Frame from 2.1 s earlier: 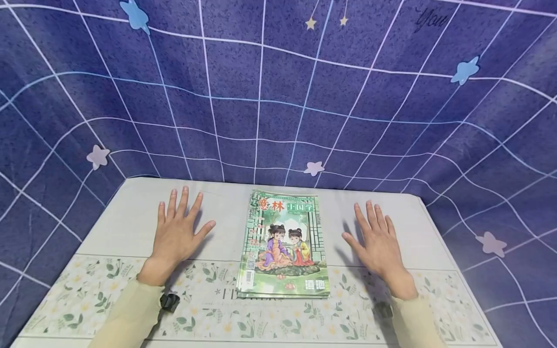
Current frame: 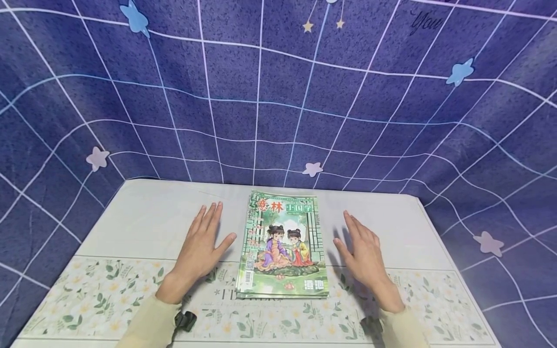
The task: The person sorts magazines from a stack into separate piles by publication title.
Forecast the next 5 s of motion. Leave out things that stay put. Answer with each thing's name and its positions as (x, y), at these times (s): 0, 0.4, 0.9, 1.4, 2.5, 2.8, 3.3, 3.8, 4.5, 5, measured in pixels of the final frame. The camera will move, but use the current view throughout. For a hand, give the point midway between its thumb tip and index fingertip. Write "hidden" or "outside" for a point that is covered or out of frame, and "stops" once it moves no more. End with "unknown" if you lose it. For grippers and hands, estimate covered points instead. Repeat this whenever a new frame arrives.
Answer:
left hand: (221, 219) (224, 219) (229, 220) (236, 225) (241, 234) (241, 233) (244, 236) (248, 240) stops
right hand: (336, 226) (330, 227) (325, 230) (320, 233) (312, 239) (312, 240) (312, 241) stops

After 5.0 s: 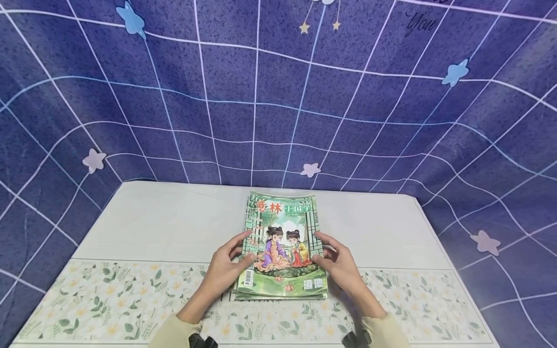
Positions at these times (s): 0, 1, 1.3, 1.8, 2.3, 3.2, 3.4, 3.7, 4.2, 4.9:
green magazine with two cartoon girls: (282, 243) (283, 241) (283, 240) (285, 238) (289, 237) (301, 239) (305, 239) (309, 241) (317, 243) (325, 244)
left hand: (248, 242) (246, 242) (246, 242) (246, 241) (251, 240) (262, 241) (266, 242) (271, 244) (279, 247) (289, 247)
right hand: (308, 245) (309, 245) (310, 245) (312, 244) (317, 244) (328, 245) (332, 246) (337, 248) (344, 250) (354, 250)

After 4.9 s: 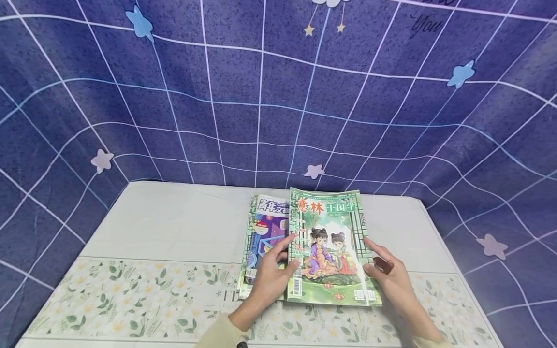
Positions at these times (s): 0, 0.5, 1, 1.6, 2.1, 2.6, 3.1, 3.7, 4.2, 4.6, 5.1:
green magazine with two cartoon girls: (329, 246) (336, 246) (341, 247) (349, 249) (354, 250) (357, 249) (361, 249) (366, 247) stops
left hand: (292, 247) (298, 248) (303, 249) (311, 251) (315, 253) (320, 251) (324, 251) (330, 248) (334, 247) stops
right hand: (357, 252) (363, 252) (368, 254) (376, 256) (381, 256) (386, 255) (391, 254) (396, 251) (398, 249) stops

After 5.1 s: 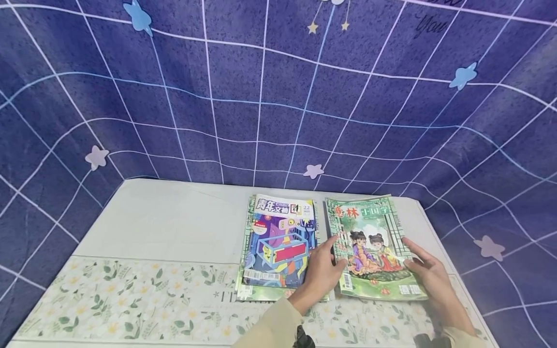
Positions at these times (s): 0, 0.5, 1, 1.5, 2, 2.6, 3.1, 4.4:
left hand: (336, 247) (340, 252) (340, 254) (340, 255) (342, 257) (341, 255) (339, 252) (310, 241)
right hand: (397, 248) (396, 248) (399, 250) (400, 251) (399, 253) (400, 250) (401, 246) (386, 244)

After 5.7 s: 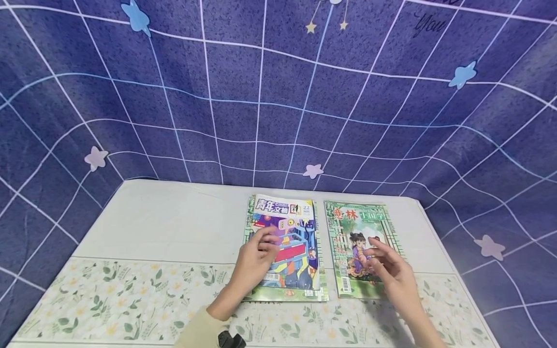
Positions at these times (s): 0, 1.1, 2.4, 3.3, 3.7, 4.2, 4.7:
left hand: (272, 237) (250, 232) (245, 237) (245, 237) (246, 237) (250, 238) (255, 243)
right hand: (364, 249) (338, 251) (317, 254) (313, 256) stops

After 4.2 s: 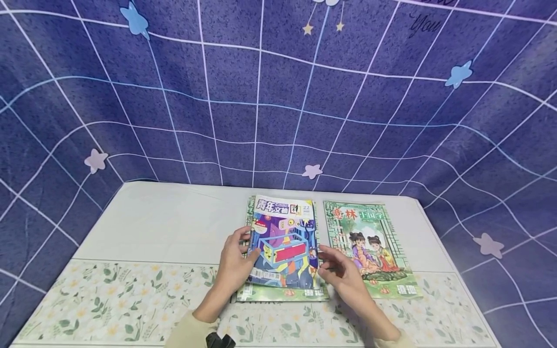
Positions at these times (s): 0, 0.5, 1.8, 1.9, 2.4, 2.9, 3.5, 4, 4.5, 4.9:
purple illustrated magazine: (283, 241) (283, 241) (284, 241) (284, 241) (283, 241) (284, 241) (280, 240) (275, 238) (267, 235) (257, 233)
left hand: (250, 238) (255, 243) (255, 246) (254, 247) (251, 251) (249, 249) (246, 250) (239, 249) (230, 245) (221, 242)
right hand: (312, 258) (311, 258) (305, 257) (306, 258) (306, 260) (305, 260) (303, 260) (298, 258) (288, 256) (277, 253)

